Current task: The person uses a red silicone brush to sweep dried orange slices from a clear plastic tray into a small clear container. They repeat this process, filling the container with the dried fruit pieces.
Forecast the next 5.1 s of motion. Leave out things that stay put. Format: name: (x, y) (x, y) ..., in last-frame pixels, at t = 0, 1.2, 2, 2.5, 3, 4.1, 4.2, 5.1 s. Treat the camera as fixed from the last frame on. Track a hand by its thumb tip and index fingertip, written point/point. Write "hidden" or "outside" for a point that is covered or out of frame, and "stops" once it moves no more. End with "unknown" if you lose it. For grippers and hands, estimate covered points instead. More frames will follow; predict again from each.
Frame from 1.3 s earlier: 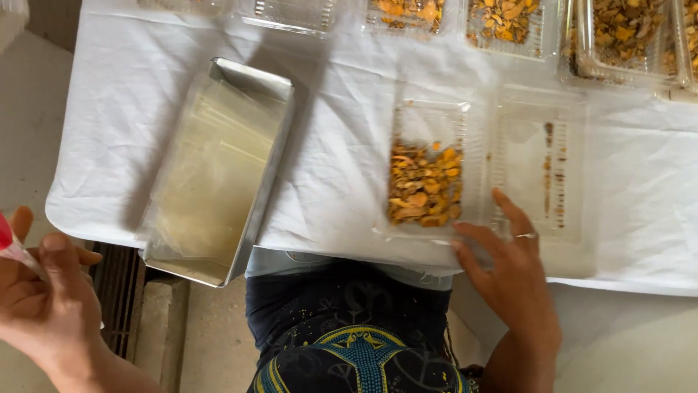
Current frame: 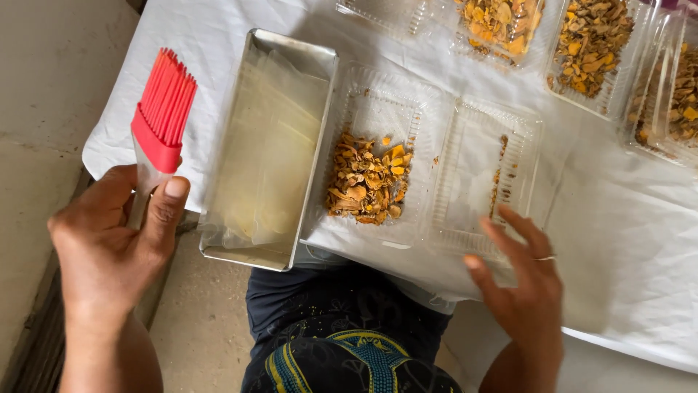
red silicone brush: (156, 147) (161, 62) hidden hidden outside hidden hidden hidden
small clear plastic bag: hidden hidden hidden hidden hidden (505, 249) (516, 246) (476, 205)
left hand: (180, 183)/(127, 230) (164, 114)/(134, 62) unknown
right hand: (468, 258)/(483, 224) (436, 229)/(436, 203) (444, 249)/(441, 219) (464, 266)/(464, 238) (471, 261)/(471, 238) (473, 219)/(501, 216) (449, 292)/(575, 179) (437, 224)/(490, 162)

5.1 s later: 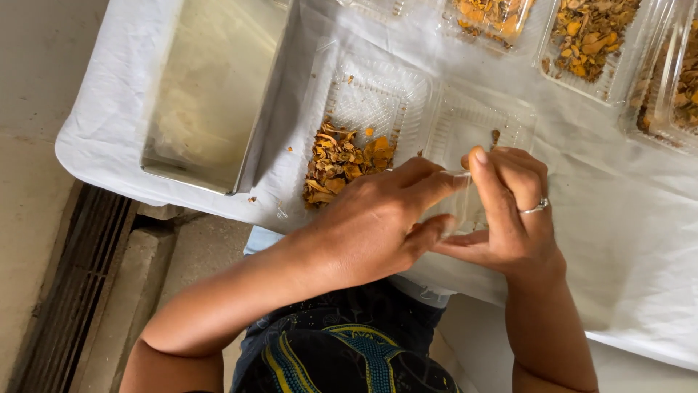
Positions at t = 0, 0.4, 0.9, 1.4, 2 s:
small clear plastic bag: (465, 202) (489, 179) (460, 168) (467, 163) (477, 171)
left hand: (447, 219)/(466, 182) (341, 193)/(376, 144) (378, 152)/(394, 134) (369, 151)/(389, 142) (465, 154)/(482, 105)
right hand: (425, 221)/(480, 156) (441, 226)/(505, 117) (432, 218)/(475, 109) (430, 206)/(472, 111) (434, 177)/(478, 107)

